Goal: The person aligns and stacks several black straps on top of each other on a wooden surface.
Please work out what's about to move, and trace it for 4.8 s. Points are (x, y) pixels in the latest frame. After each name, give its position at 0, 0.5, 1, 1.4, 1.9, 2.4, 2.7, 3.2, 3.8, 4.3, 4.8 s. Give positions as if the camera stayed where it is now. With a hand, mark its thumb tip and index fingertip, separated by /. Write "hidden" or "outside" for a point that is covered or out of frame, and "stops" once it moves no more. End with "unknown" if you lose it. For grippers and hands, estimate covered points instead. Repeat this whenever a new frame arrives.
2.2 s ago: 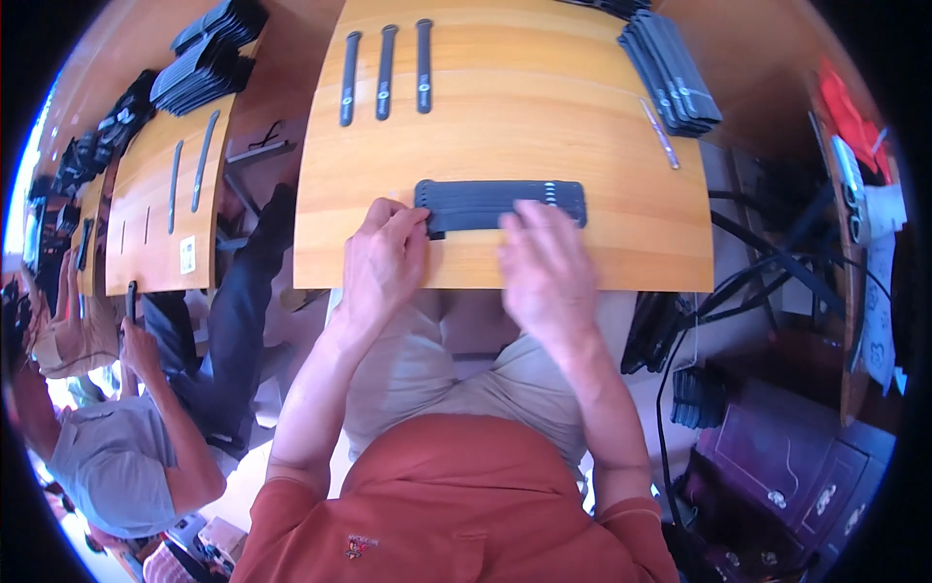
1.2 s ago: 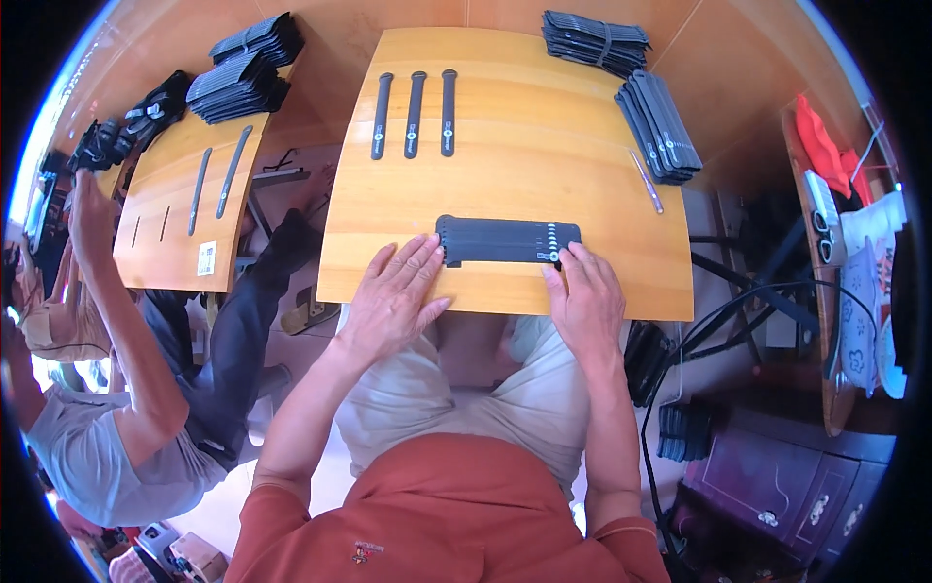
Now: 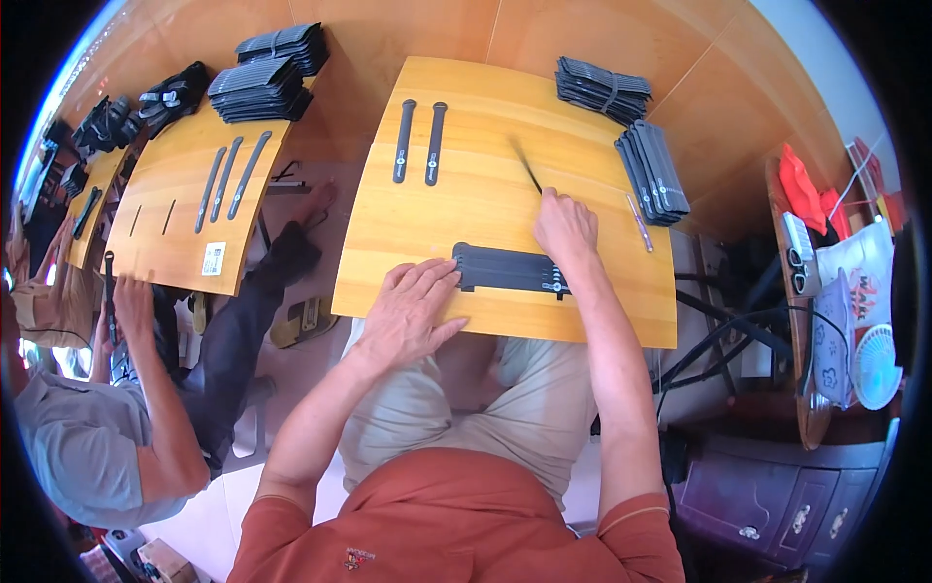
black strap with logo: (530, 172) (517, 298) (520, 342) (512, 306) (513, 291) stops
left hand: (461, 321)/(453, 274) (471, 319)/(470, 267) (467, 349)/(466, 345) (450, 312)/(448, 307) (451, 289)/(450, 286) stops
right hand: (550, 215)/(549, 211) (527, 348)/(526, 317) (575, 334)/(573, 322) (579, 308)/(573, 304) (577, 299)/(578, 293) stops

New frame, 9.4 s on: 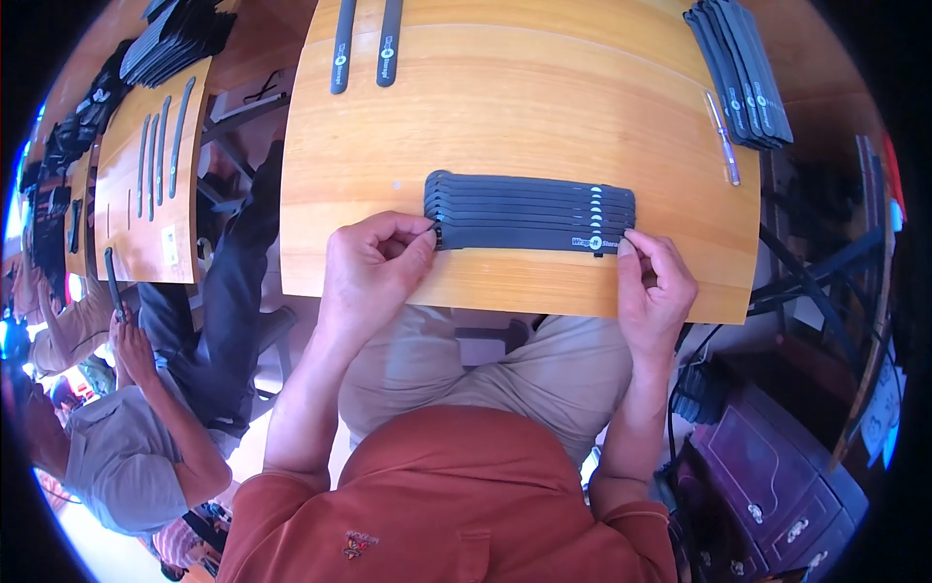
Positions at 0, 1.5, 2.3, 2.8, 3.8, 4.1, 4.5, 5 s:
black strap with logo: (390, 34) (390, 34) (390, 34) (390, 34) (390, 34) (390, 34) (441, 15) (518, 32)
left hand: (428, 237)/(430, 232) (424, 235)/(427, 232) (430, 226)/(420, 216) (456, 250)/(457, 214) (454, 289)/(441, 219) (458, 288)/(438, 221) (462, 292)/(440, 227) (454, 288)/(430, 218)
right hand: (626, 244)/(629, 234) (623, 240)/(624, 234) (626, 234)/(634, 234) (516, 272)/(538, 227) (569, 252)/(597, 216) (406, 120)/(419, 83) (434, 73)/(452, 60) (570, 108)/(565, 91)

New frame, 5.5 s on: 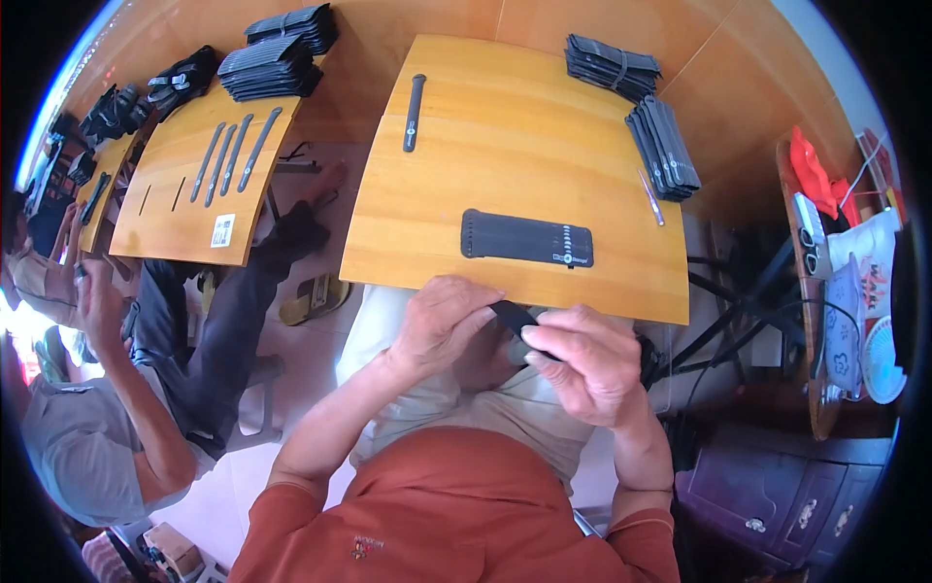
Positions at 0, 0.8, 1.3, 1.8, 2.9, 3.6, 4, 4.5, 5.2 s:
black strap with logo: (515, 318) (525, 279) (530, 261) stops
left hand: (487, 315)/(492, 287) (467, 283)/(465, 271) (462, 260)/(463, 248) (458, 257)/(458, 252) (458, 259)/(456, 259) stops
right hand: (533, 348)/(533, 330) (589, 279)/(585, 274) (589, 272)/(589, 267) stops

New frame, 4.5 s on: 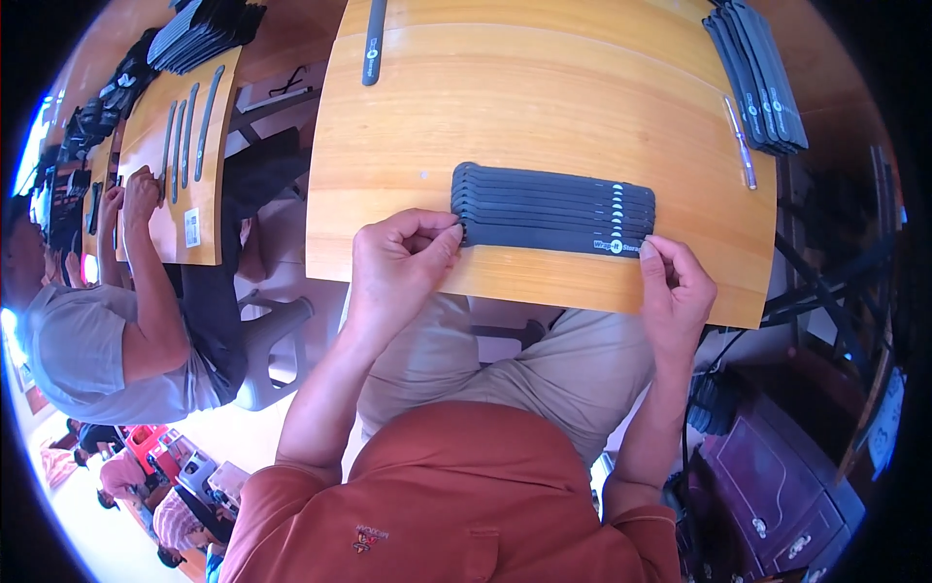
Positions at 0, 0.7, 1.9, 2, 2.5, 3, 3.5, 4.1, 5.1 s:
left hand: (456, 231)/(454, 226) (453, 229)/(451, 226) (450, 227)/(450, 227) (450, 227)/(450, 226) (451, 226)/(449, 224) (450, 224)/(450, 223) (451, 220)/(451, 221) (451, 216)/(448, 219) (432, 237)/(424, 229)
right hand: (646, 246)/(648, 241) (643, 246)/(645, 241) (641, 245)/(645, 240) (641, 245)/(644, 240) (641, 245)/(643, 241) (640, 242)/(642, 239) (638, 236)/(644, 235) (639, 234)/(643, 234) (606, 273)/(612, 257)

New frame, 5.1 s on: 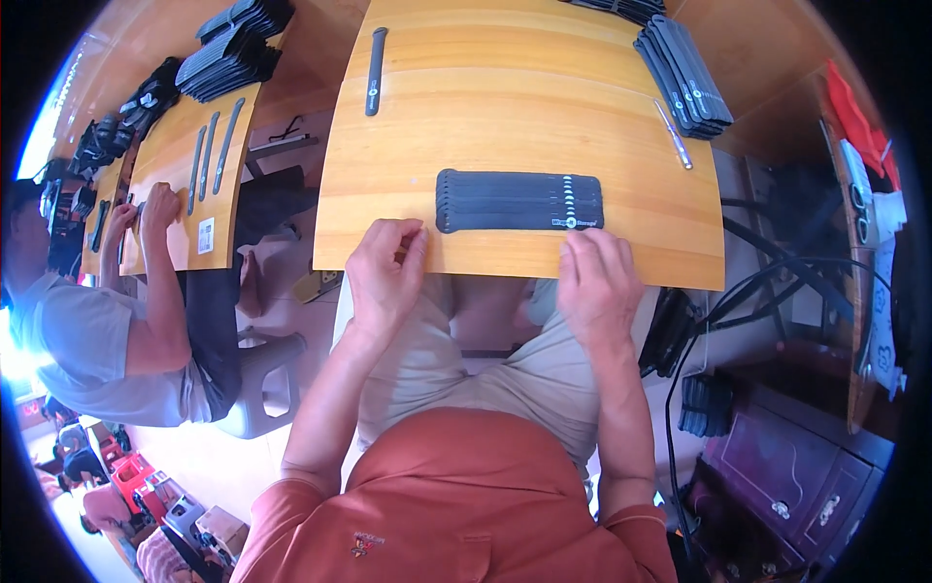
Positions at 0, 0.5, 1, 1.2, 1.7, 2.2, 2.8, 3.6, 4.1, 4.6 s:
black strap with logo: (376, 71) (376, 71) (376, 71) (376, 71) (376, 71) (376, 71) (371, 66) (381, 227) (374, 306) (447, 283)
left hand: (422, 234)/(416, 228) (449, 256)/(454, 214) (449, 256)/(454, 215) (454, 256)/(456, 216) (464, 250)/(473, 209) (460, 253)/(465, 197) (398, 134)/(374, 106) (385, 310)/(387, 296) (368, 311)/(360, 289) (397, 277)/(376, 237)
right hand: (569, 249)/(572, 234) (470, 272)/(484, 235) (520, 262)/(541, 230) (540, 256)/(559, 230) (505, 239)/(524, 196) (525, 249)/(551, 188) (535, 248)/(555, 204) (398, 293)/(404, 276) (424, 353)/(402, 340) (529, 313)/(519, 297)

